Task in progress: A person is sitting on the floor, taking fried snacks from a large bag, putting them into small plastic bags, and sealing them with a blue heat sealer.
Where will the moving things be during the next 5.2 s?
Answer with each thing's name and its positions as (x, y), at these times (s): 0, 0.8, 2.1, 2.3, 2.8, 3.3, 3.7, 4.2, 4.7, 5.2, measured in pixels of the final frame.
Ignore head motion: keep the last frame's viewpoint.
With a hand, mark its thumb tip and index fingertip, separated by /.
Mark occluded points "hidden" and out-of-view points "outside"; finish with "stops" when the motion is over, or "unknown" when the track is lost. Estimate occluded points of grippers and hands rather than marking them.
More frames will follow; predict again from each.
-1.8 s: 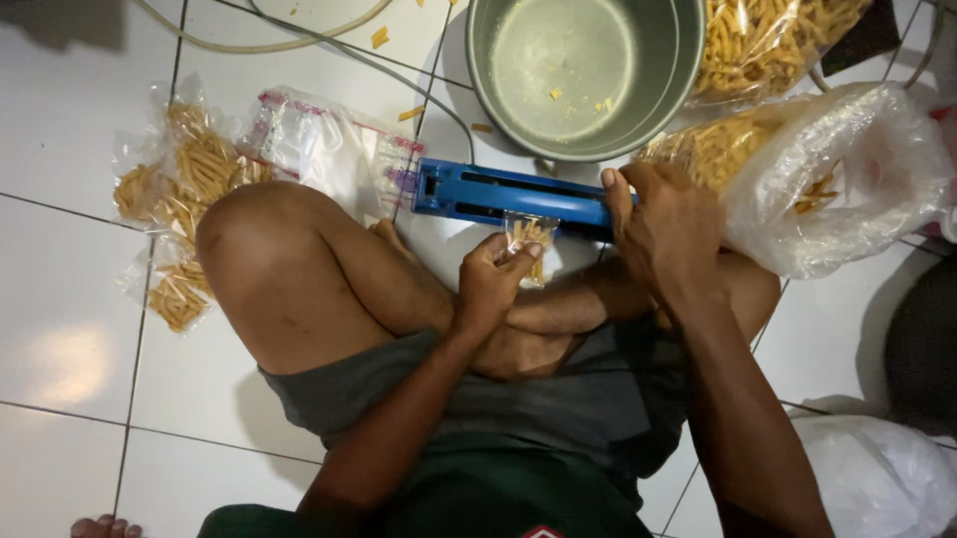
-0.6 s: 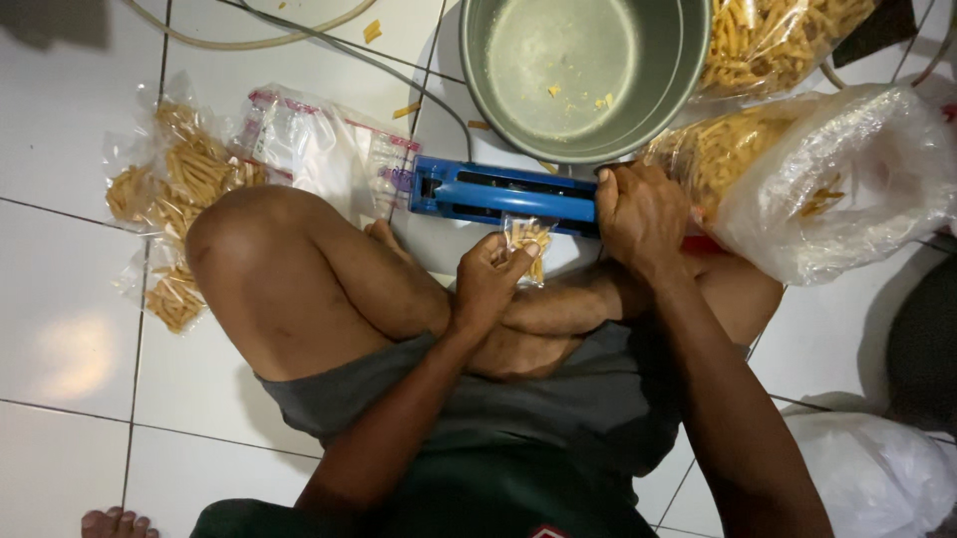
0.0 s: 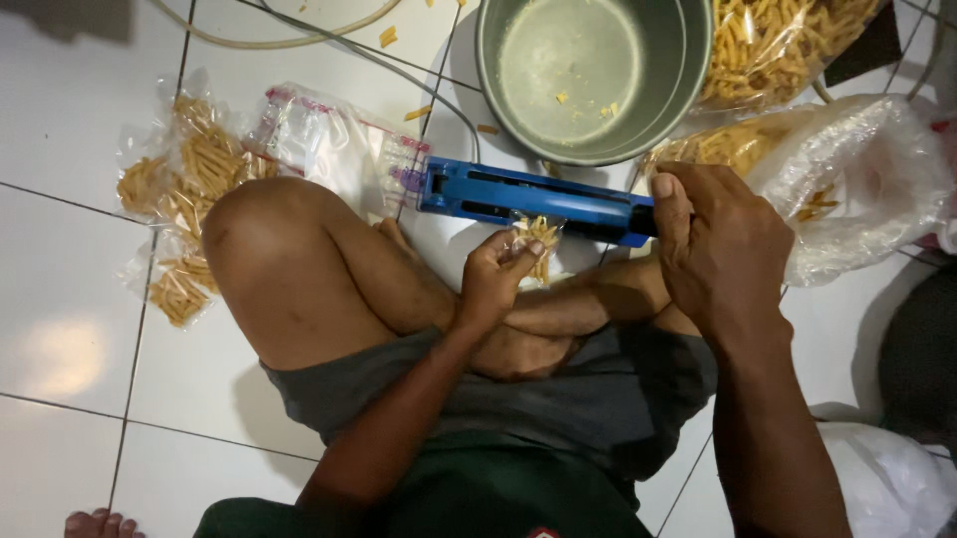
small clear packet of fried sticks: (535, 244) (562, 282) (127, 180) (138, 159) (128, 138) (117, 116) (109, 98) stops
left hand: (539, 245)/(537, 239) (582, 309)/(567, 277) (107, 164)/(115, 168) (122, 159)/(88, 138) (496, 91)/(467, 31) (500, 94)/(477, 45) stops
right hand: (666, 177)/(656, 177) (589, 264)/(593, 260) (875, 260)/(844, 281) (882, 243)/(862, 209) (789, 193)/(840, 142) (771, 199)/(808, 160) (745, 189)/(776, 159) (726, 185)/(749, 163) (755, 175)/(769, 164) (825, 192)/(839, 168)

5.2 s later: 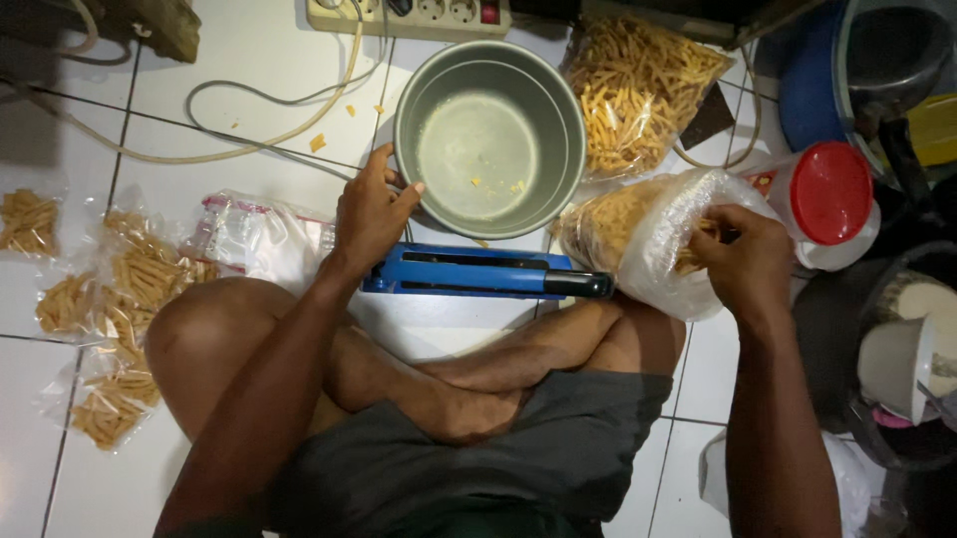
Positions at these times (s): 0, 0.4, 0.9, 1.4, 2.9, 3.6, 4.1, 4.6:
handful of fried sticks: (706, 239) (716, 242) (766, 250) (561, 164) (491, 175) stops
small clear plastic bag: hidden hidden hidden hidden hidden (271, 188) (353, 250) (437, 176)
empty clear plastic bag: hidden hidden hidden hidden hidden (271, 188) (336, 239) (265, 209)
left hand: (421, 187)/(394, 147) (420, 186)/(391, 146) (421, 187)/(394, 146) (421, 188)/(393, 147) (286, 271)/(269, 199) (229, 184)/(234, 180) (312, 223)/(305, 225) (240, 200)/(230, 211)
right hand: (694, 234)/(700, 214) (717, 241)/(726, 218) (773, 249)/(782, 225) (563, 160)/(570, 139) (748, 313)/(747, 289) (652, 299)/(653, 286) (389, 231)/(405, 217) (487, 185)/(495, 193)

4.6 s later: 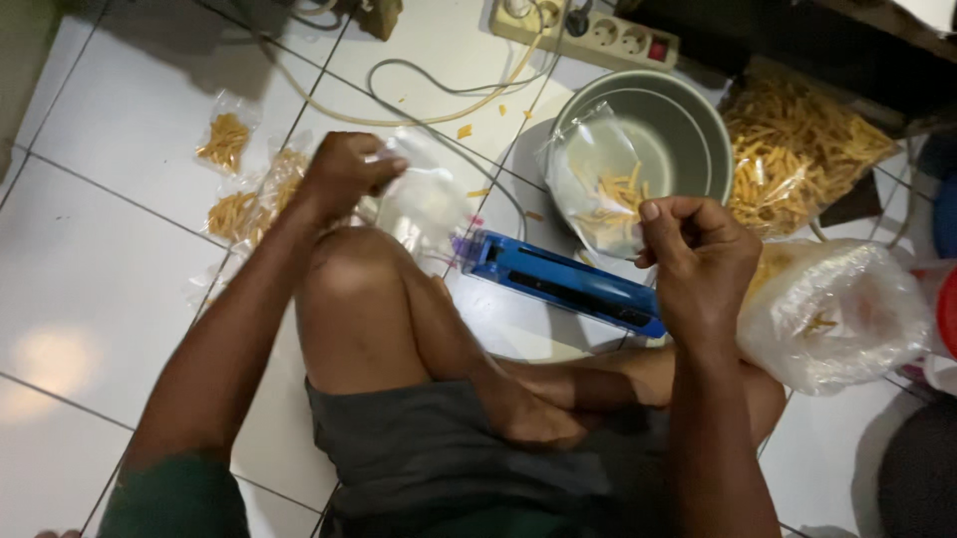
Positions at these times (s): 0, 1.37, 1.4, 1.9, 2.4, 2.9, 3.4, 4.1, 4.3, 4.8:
small clear plastic bag: (601, 182) (658, 233) (658, 233) (638, 231) (651, 269) (649, 256) (647, 219) (638, 268) (648, 267) (667, 249)
left hand: (404, 164)/(392, 170) (659, 225)/(662, 223) (658, 227)/(661, 220) (665, 258)/(643, 229) (677, 249)/(664, 228) (664, 247)/(661, 220) (627, 207)/(625, 202) (657, 238)/(651, 238) (673, 246)/(663, 246) (646, 258)/(679, 220)
right hand: (649, 201)/(651, 211) (667, 222)/(675, 218) (667, 223)/(677, 220) (651, 221)/(668, 235) (680, 224)/(666, 264) (660, 234)/(657, 243) (674, 218)/(676, 238) (650, 286)/(651, 299) (659, 284)/(658, 297) (685, 278)/(666, 251)

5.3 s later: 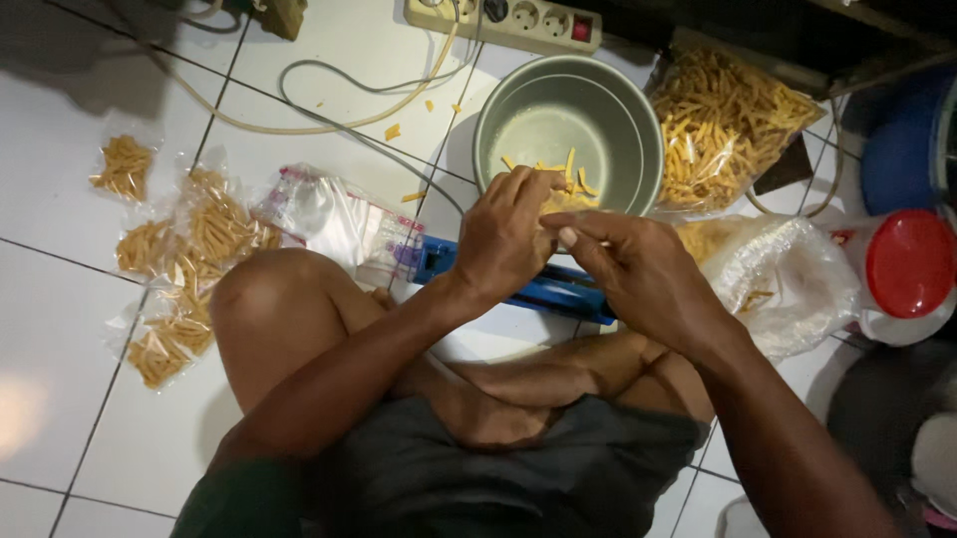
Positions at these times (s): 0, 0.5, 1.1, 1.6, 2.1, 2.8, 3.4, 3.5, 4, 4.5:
small clear plastic bag: (550, 224) (537, 186) (546, 184) (551, 182) (550, 182) (548, 178) stops
left hand: (554, 227)/(562, 185) (562, 187)/(547, 162) (543, 184)/(528, 160) (547, 181)/(536, 158) (545, 188)/(540, 162) (548, 167)/(538, 151) (550, 167)/(533, 148) (547, 165)/(529, 146) (550, 163)/(531, 147) (542, 172)/(527, 156)
right hand: (568, 228)/(539, 210) (551, 192)/(529, 171) (600, 185)/(597, 171) (604, 159)/(597, 150) (601, 156)/(614, 151) (574, 154)/(574, 149) (627, 104)/(616, 100) (612, 130)/(597, 120) (579, 174)/(568, 167) (582, 161)/(586, 138)

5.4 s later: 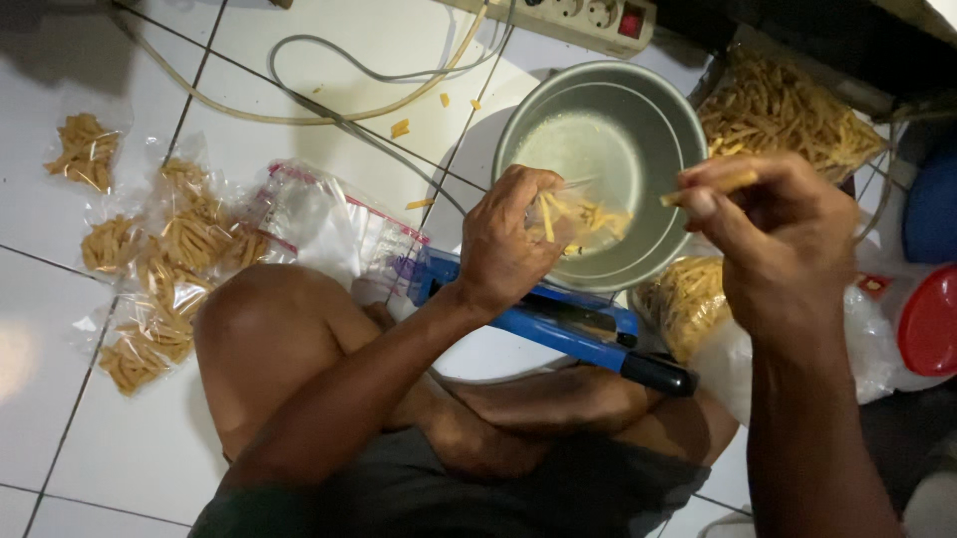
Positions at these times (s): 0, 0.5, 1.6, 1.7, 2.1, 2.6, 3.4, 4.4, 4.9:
small clear plastic bag: (571, 220) (565, 211) (572, 223) (571, 223) (569, 222) (579, 234) (565, 305) (602, 273) (595, 291)
left hand: (573, 214)/(559, 187) (560, 210)/(552, 183) (557, 223)/(558, 199) (565, 224)/(553, 192) (564, 217)/(559, 197) (579, 251)/(574, 157) (569, 256)/(576, 257) (568, 250)/(585, 227) (577, 261)/(595, 243)
right hand: (684, 194)/(705, 179) (610, 204)/(584, 188) (666, 260)/(663, 237) (685, 266)/(687, 251) (628, 242)/(619, 199) (652, 244)/(641, 229) (585, 357)/(601, 295) (638, 315)/(657, 299) (626, 313)/(627, 301)

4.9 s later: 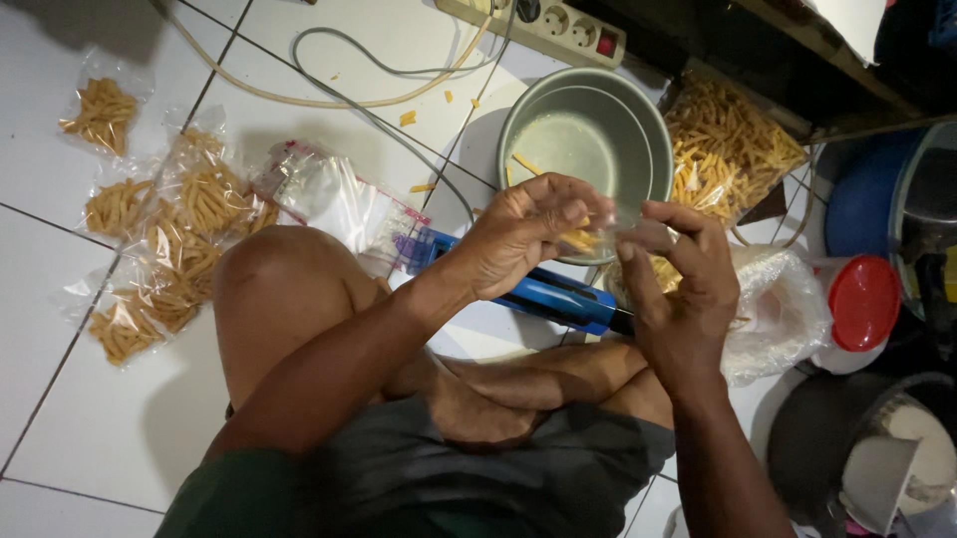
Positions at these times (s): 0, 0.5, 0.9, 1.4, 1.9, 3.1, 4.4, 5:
small clear plastic bag: (598, 229) (583, 223) (579, 222) (581, 204) (566, 186) (533, 148) (537, 162) (520, 156)
left hand: (583, 205)/(596, 194) (567, 188)/(571, 195) (566, 182)/(568, 187) (544, 166)/(555, 169) (530, 155)/(536, 155) (490, 112)/(495, 117) (515, 133)/(518, 137) (485, 109)/(483, 115)
right hand: (625, 241)/(627, 231) (590, 254)/(599, 226) (580, 249)/(579, 238) (606, 244)/(612, 227) (599, 212)/(590, 195) (569, 184)/(561, 154) (564, 147)/(579, 155) (538, 181)/(530, 162)

